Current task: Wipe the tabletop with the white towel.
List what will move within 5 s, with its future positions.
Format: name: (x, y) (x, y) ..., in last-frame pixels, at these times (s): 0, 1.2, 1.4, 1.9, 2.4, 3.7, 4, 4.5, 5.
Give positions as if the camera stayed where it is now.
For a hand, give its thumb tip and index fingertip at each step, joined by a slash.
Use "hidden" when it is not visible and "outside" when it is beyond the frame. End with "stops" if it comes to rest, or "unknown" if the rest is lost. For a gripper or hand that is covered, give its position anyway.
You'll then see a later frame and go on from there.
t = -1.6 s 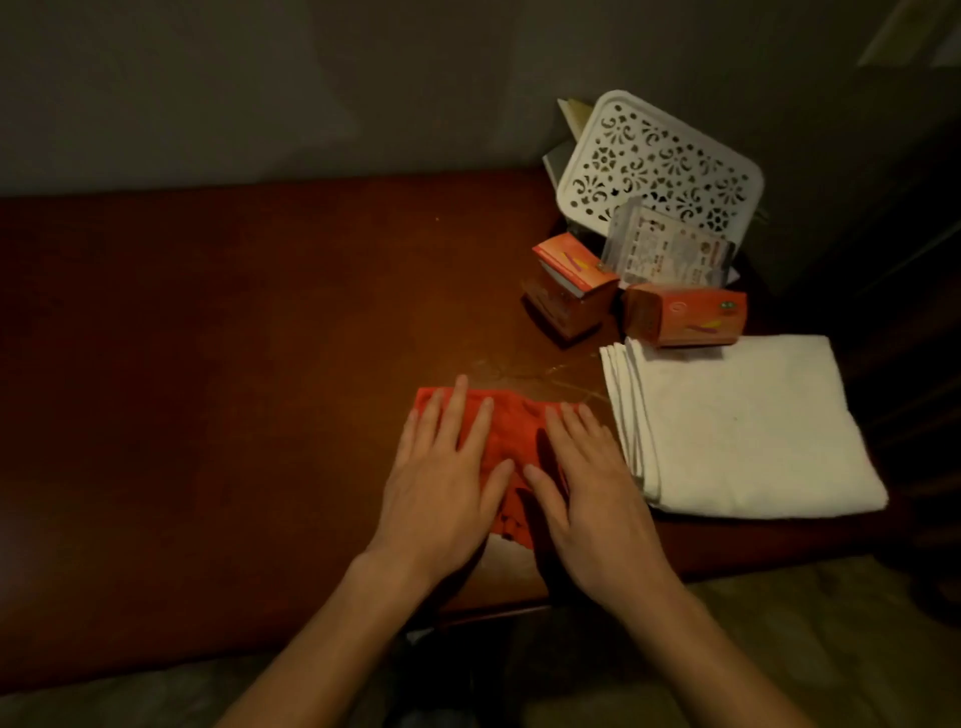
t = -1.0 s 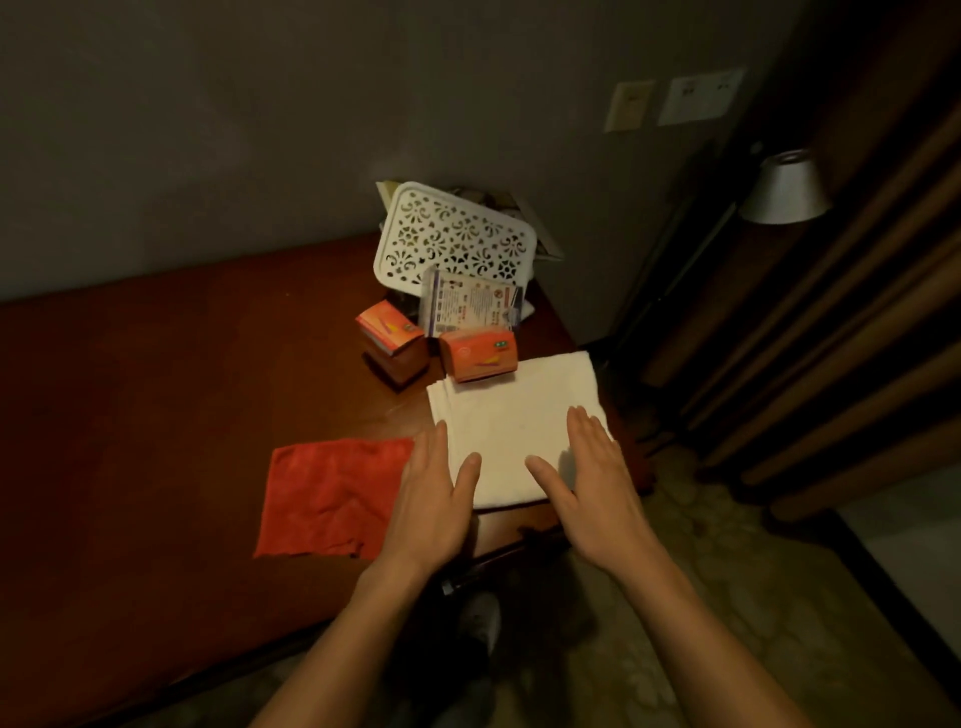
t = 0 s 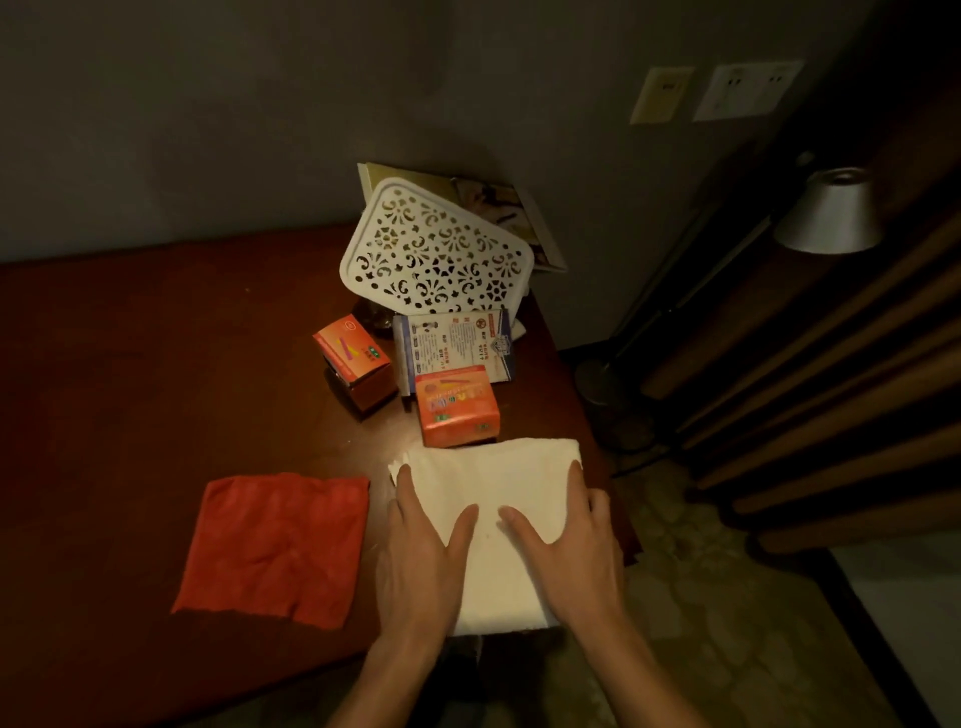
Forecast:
white folded towel: (493, 533) outside outside outside outside outside outside outside outside
left hand: (471, 505)/(404, 461) outside outside outside outside outside outside outside outside
right hand: (503, 510)/(579, 459) outside outside outside outside outside outside outside outside

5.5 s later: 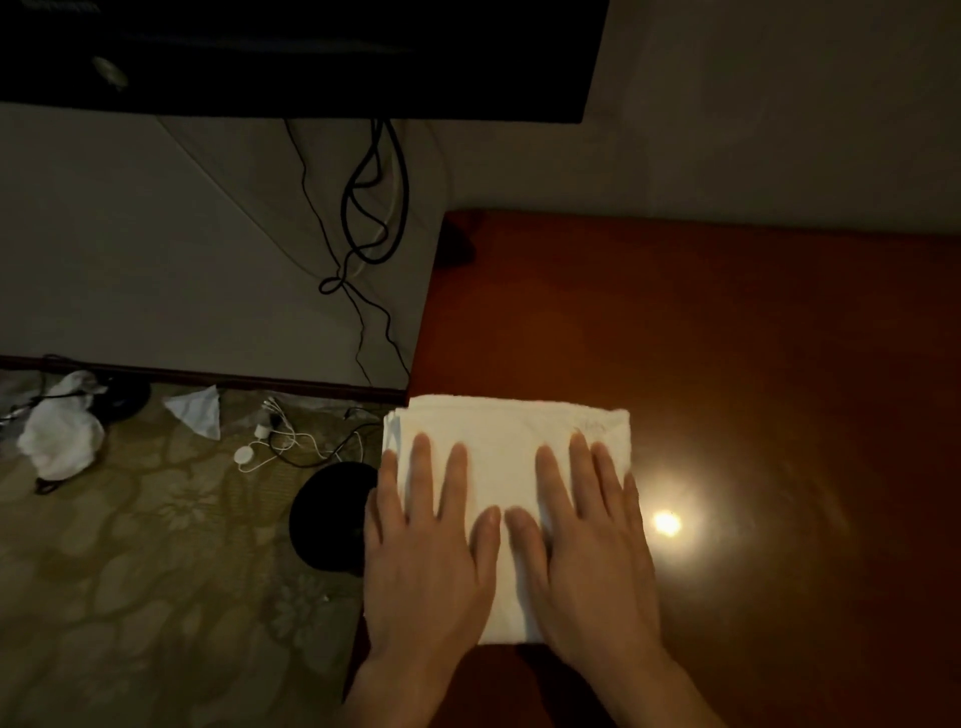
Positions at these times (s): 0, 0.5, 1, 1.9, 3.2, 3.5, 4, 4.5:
white folded towel: (508, 519) (512, 441) (517, 360) (515, 256) (506, 553) (555, 719) (685, 655) (710, 677)
left hand: (485, 505)/(451, 454) (493, 436)/(463, 393) (502, 340)/(474, 307) (505, 234)/(487, 209) (498, 537)/(464, 477) (566, 703)/(512, 630) (690, 647)/(622, 558) (716, 654)/(643, 561)
right hand: (514, 504)/(550, 439) (520, 437)/(552, 391) (526, 349)/(553, 314) (525, 238)/(544, 213) (515, 547)/(543, 473) (585, 702)/(608, 641) (718, 657)/(722, 555) (733, 654)/(742, 561)

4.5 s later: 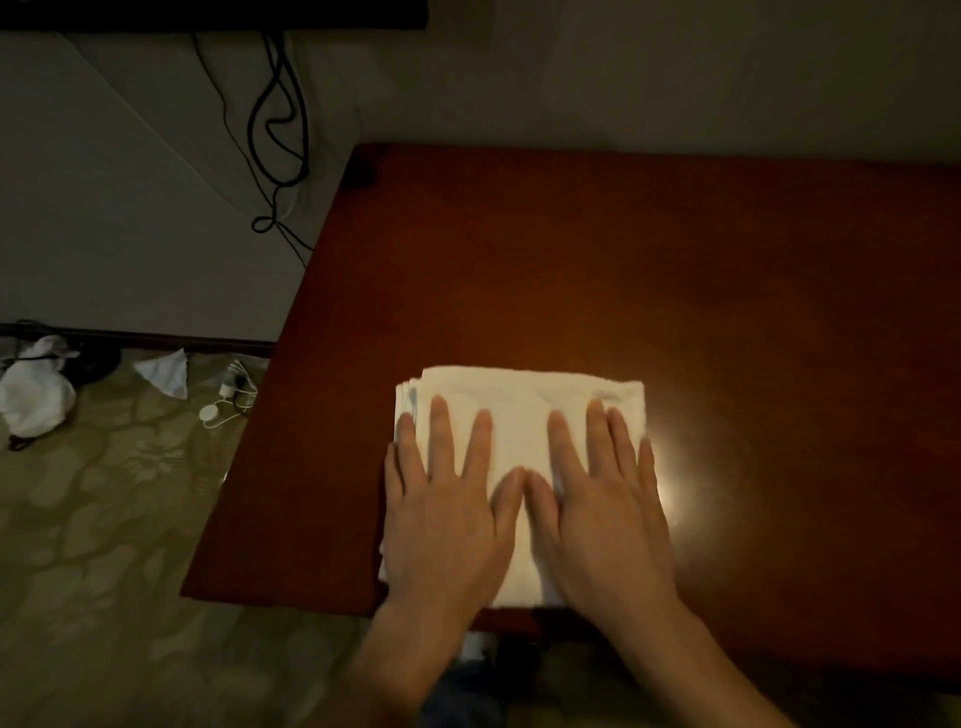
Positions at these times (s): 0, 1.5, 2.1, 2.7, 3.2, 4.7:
white folded towel: (520, 486) (522, 363) (521, 338) (518, 294) (515, 189) (609, 411)
left hand: (516, 459)/(481, 407) (517, 344)/(485, 306) (517, 321)/(487, 286) (513, 280)/(486, 253) (511, 175)/(490, 147) (608, 397)/(557, 364)
right hand: (531, 460)/(561, 402) (533, 343)/(561, 302) (529, 316)/(558, 276) (529, 271)/(553, 236) (525, 165)/(547, 145) (624, 386)/(641, 332)

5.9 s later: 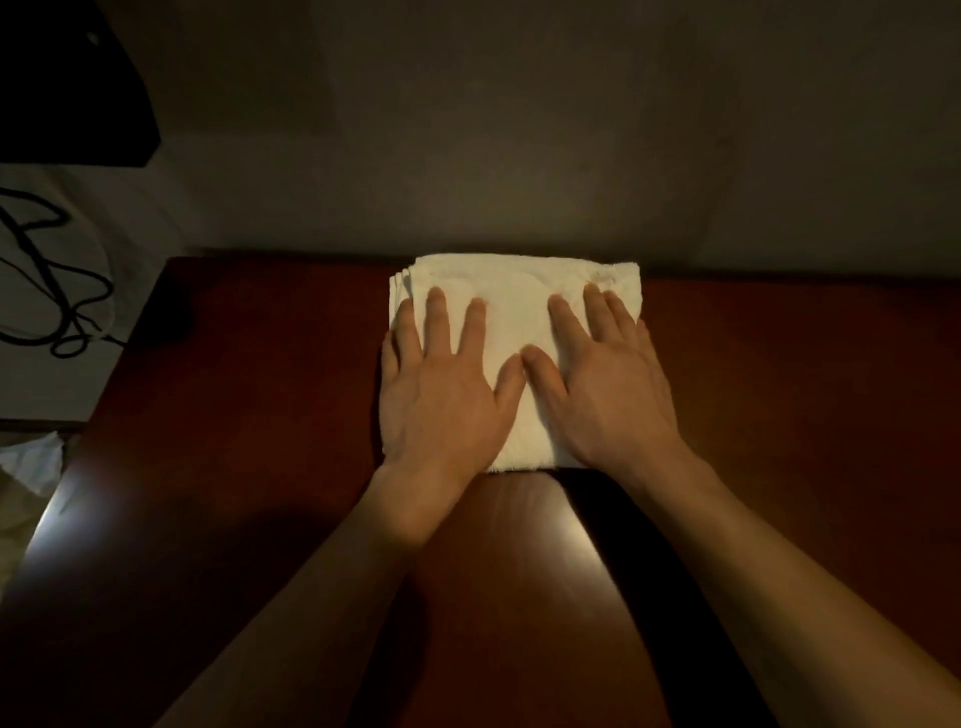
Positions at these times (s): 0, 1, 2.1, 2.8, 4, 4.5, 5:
white folded towel: (517, 363) (557, 481) outside outside (771, 637) (707, 421) (692, 336)
left hand: (514, 353)/(472, 296) (555, 477)/(500, 399) outside outside (797, 645)/(703, 527) (716, 405)/(656, 335) (696, 321)/(647, 267)
right hand: (529, 346)/(560, 291) (572, 472)/(603, 395) outside outside (804, 616)/(815, 517) (733, 392)/(744, 334) (719, 315)/(732, 269)

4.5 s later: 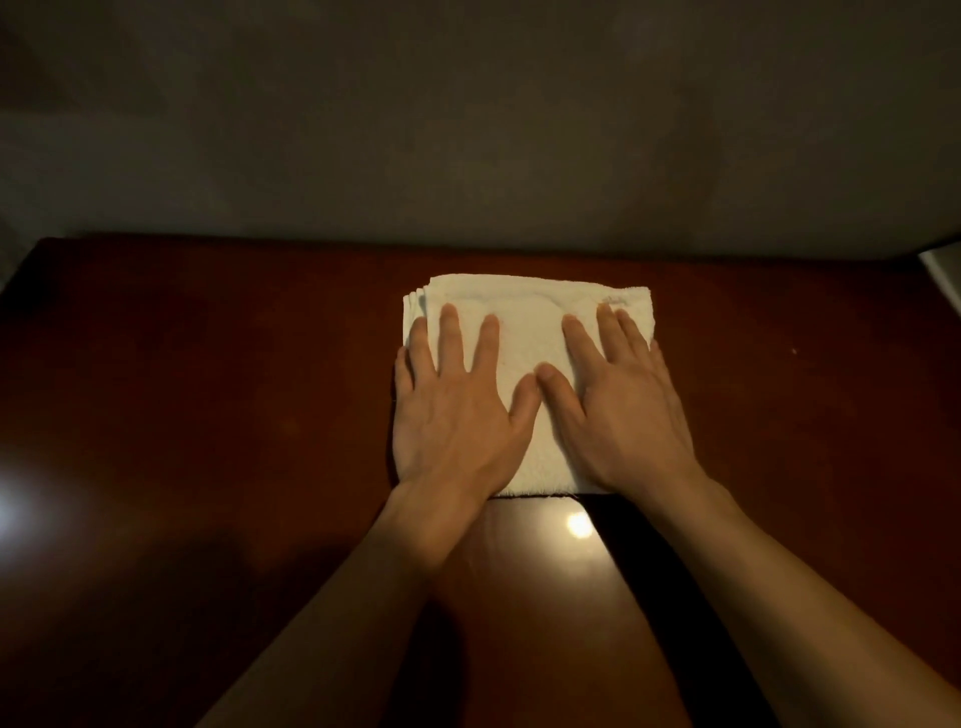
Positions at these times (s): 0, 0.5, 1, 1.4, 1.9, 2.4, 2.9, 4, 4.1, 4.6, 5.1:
white folded towel: (530, 386) (533, 310) (573, 367) (601, 395) (609, 323) (644, 515) outside outside outside outside outside
left hand: (530, 369)/(488, 307) (531, 294)/(494, 246) (577, 345)/(534, 291) (620, 386)/(560, 318) (607, 311)/(573, 261) (646, 518)/(592, 435) outside outside/(612, 664) outside/(657, 652) outside/(725, 670) outside
right hand: (544, 356)/(572, 306) (548, 288)/(574, 248) (589, 340)/(619, 292) (619, 374)/(641, 324) (636, 300)/(658, 266) (677, 513)/(698, 438) outside outside outside outside outside

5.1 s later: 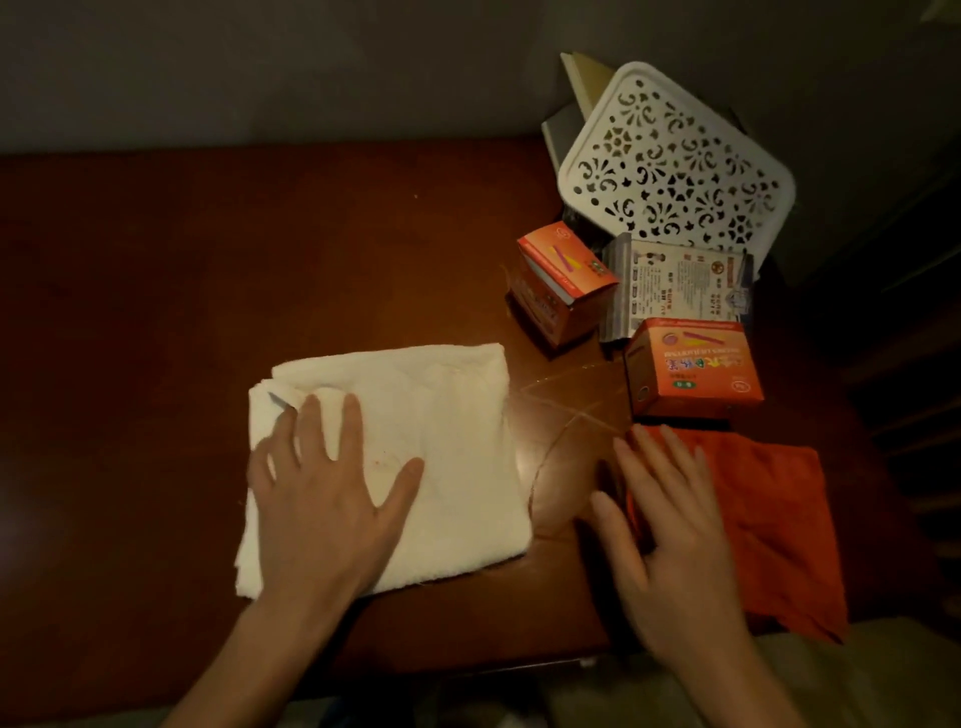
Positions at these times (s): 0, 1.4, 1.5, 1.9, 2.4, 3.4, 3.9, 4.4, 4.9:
white folded towel: (387, 468) (402, 504) (396, 478) (372, 316) (363, 179) (346, 382) (372, 580) (354, 593) (354, 572)
left hand: (411, 456)/(346, 407) (417, 494)/(379, 448) (411, 454)/(374, 415) (395, 306)/(362, 272) (384, 188)/(358, 159) (370, 381)/(340, 359) (402, 547)/(366, 500) (390, 511)/(348, 453) (470, 206)/(415, 144)
right hand: (600, 495)/(615, 438) (450, 478)/(458, 428) (445, 442)/(452, 398) (424, 294)/(430, 256) (408, 180)/(416, 159) (406, 389)/(405, 342) (437, 532)/(435, 462) (480, 532)/(515, 429) (673, 241)/(735, 183)

